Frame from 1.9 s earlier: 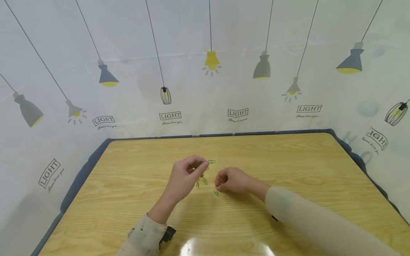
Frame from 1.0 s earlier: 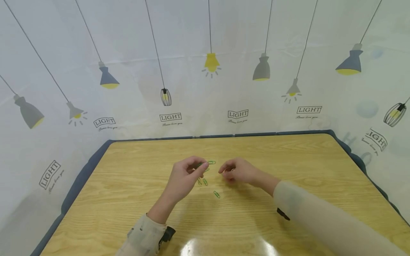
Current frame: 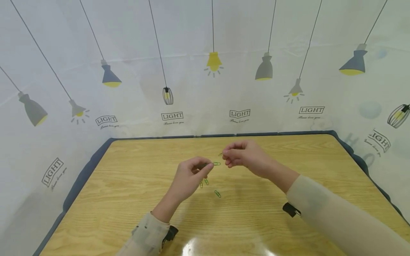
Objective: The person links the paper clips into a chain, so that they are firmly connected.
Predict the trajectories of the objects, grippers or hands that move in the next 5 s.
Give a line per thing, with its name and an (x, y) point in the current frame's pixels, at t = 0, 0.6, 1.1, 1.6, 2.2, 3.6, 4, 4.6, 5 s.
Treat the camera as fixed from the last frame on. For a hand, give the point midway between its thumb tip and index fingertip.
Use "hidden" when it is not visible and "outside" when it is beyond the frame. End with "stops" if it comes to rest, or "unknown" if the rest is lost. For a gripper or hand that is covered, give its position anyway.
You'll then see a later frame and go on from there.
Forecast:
green paper clip: (221, 154) (217, 160) (217, 161) (218, 161) (219, 160) (216, 164) stops
right hand: (223, 152) (219, 158) (220, 158) (220, 159) (222, 159) (219, 163) (220, 164) (217, 179) (216, 186)

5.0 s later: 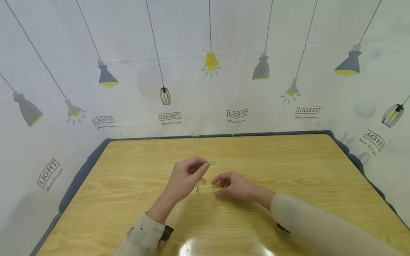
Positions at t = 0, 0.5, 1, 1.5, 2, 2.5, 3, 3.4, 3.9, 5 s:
green paper clip: (215, 193) (215, 193) (217, 193) (218, 191) (218, 191) (229, 166) (222, 152) (216, 162) (218, 164) (224, 158)
right hand: (214, 186) (214, 189) (216, 190) (218, 190) (219, 187) (227, 161) (224, 151) (220, 161) (222, 161) (222, 156)

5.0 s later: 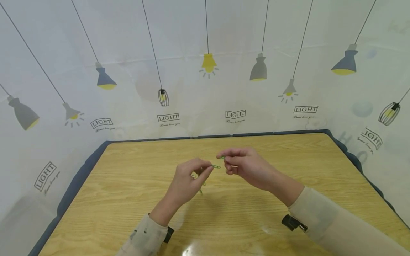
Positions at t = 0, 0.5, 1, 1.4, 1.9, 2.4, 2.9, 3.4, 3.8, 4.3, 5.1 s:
green paper clip chain: (201, 188) (201, 187) (200, 188) (201, 188) (201, 187) (202, 187) (204, 186) (208, 187) (204, 189) (197, 191) (191, 193)
green paper clip: (222, 158) (223, 158) (222, 158) (221, 159) (221, 161) (217, 164) (220, 162) (218, 165) (217, 168) (212, 169) (203, 170)
left hand: (213, 166) (213, 166) (213, 166) (214, 166) (214, 166) (213, 166) (213, 166) (216, 169) (216, 170) (209, 170) (201, 171)
right hand: (220, 156) (222, 158) (221, 158) (222, 156) (222, 158) (220, 162) (224, 162) (221, 164) (219, 167) (216, 161) (206, 166)

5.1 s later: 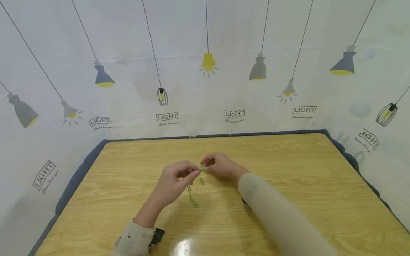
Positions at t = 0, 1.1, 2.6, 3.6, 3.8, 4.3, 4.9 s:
green paper clip chain: (190, 192) (190, 192) (188, 190) (188, 191) (185, 194) stops
right hand: (204, 165) (205, 166) (205, 160) (208, 164) (207, 165) (204, 167) (206, 151)

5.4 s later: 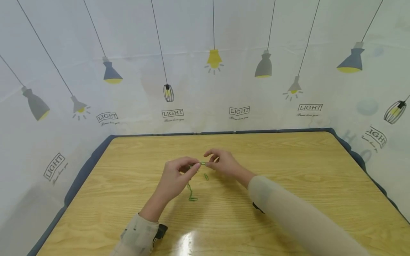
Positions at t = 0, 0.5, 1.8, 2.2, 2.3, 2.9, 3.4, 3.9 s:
green paper clip: (206, 176) (207, 176) (209, 147) (203, 155) (203, 155) (206, 159) stops
right hand: (206, 159) (206, 171) (212, 146) (207, 153) (207, 154) (210, 156) stops

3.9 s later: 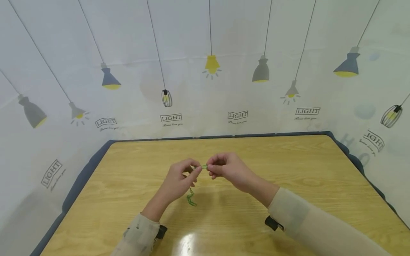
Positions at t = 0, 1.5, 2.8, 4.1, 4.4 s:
green paper clip: (204, 167) (193, 168) (194, 170) (200, 173) (206, 173)
green paper clip: (194, 175) (194, 175) (196, 177) (203, 171) (209, 165)
left hand: (203, 166) (192, 168) (192, 170) (197, 172) (202, 171)
right hand: (208, 164) (197, 168) (196, 174) (202, 168) (209, 160)

